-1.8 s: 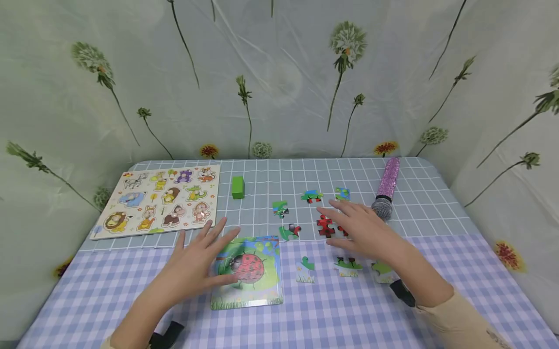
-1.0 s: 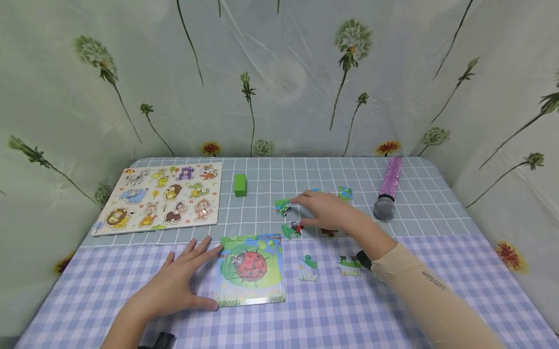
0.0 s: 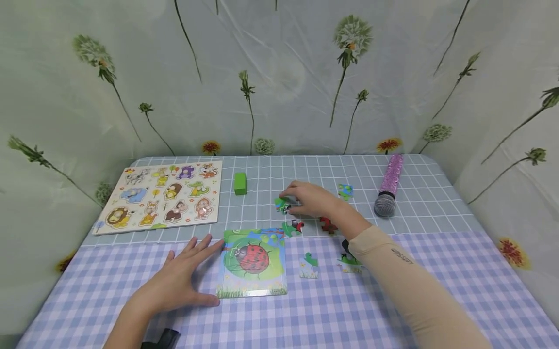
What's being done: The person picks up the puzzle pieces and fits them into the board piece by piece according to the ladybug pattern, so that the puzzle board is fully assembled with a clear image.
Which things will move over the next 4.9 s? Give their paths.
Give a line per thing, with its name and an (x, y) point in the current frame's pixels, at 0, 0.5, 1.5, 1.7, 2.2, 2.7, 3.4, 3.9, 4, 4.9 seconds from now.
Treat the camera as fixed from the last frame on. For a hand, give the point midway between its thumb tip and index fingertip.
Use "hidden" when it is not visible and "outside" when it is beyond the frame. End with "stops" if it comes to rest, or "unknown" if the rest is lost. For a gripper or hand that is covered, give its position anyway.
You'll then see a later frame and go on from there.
green corner puzzle piece with ladybug head: (282, 205) (282, 205) (282, 206) (282, 207) (271, 217) (252, 240) (237, 245) (231, 244) stops
right hand: (282, 205) (282, 205) (282, 207) (281, 208) (270, 218) (253, 238) (240, 245) (234, 247) stops

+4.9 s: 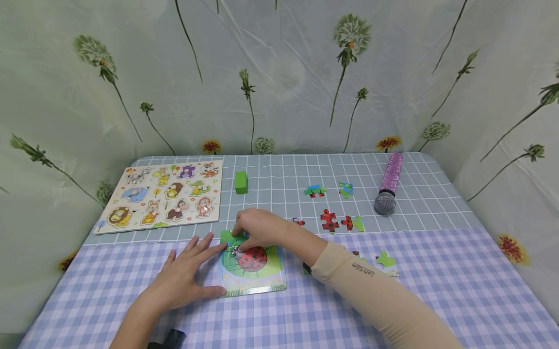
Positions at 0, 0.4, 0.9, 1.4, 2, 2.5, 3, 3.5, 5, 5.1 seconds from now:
right hand: (232, 246) (231, 247) (231, 247) (241, 237) (271, 206) (296, 193) (308, 194) (311, 192) (315, 196) (314, 196)

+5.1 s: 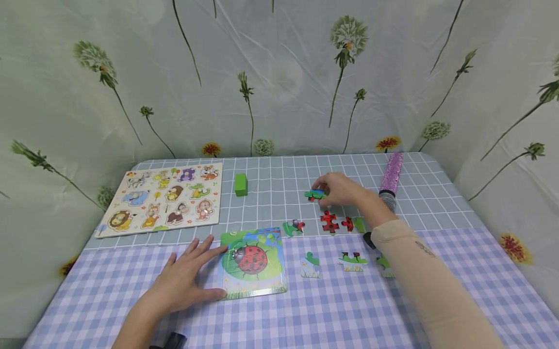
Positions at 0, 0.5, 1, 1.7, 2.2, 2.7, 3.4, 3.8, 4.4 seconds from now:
blue, green and red edge puzzle piece: (315, 195) (303, 202) (280, 218) (257, 237) (252, 240) stops
right hand: (313, 198) (300, 206) (278, 221) (254, 240) (247, 246) (246, 246) (245, 246) (247, 247) (250, 244)

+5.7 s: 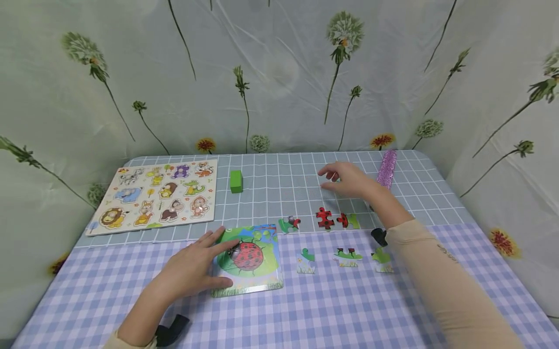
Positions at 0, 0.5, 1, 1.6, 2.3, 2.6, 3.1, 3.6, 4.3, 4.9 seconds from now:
blue and green corner puzzle piece: hidden (341, 187) (340, 188) (340, 189) (307, 195) (285, 210) (264, 232) stops
right hand: (318, 182) (338, 187) (339, 187) (338, 191) (307, 196) (285, 210) (265, 232) (261, 237) stops

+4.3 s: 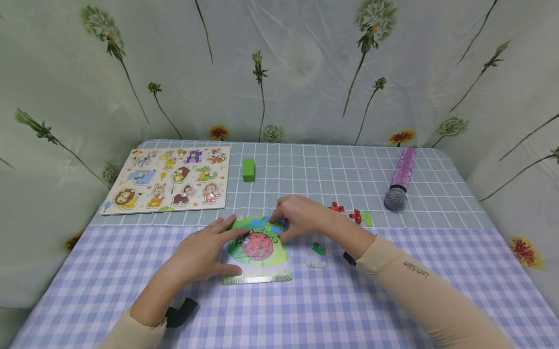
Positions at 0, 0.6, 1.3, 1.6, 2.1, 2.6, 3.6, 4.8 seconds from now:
right hand: (273, 231) (273, 231) (272, 232) (271, 233) (272, 235) (272, 233) (301, 216) (301, 221)

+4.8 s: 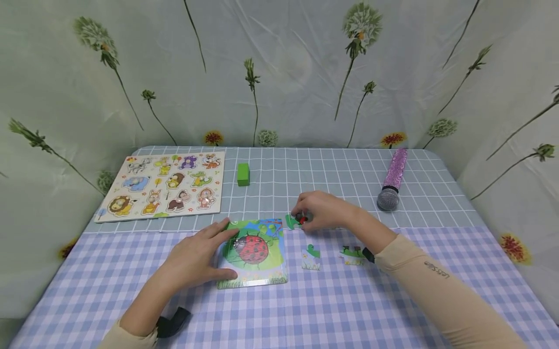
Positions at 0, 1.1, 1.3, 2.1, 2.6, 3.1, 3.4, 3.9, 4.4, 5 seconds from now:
green and red edge puzzle piece: (296, 220) (267, 233) (261, 237) (251, 247) (243, 249) (238, 250) stops
right hand: (295, 223) (266, 237) (262, 241) (249, 250) (241, 254) (238, 256) (237, 256) stops

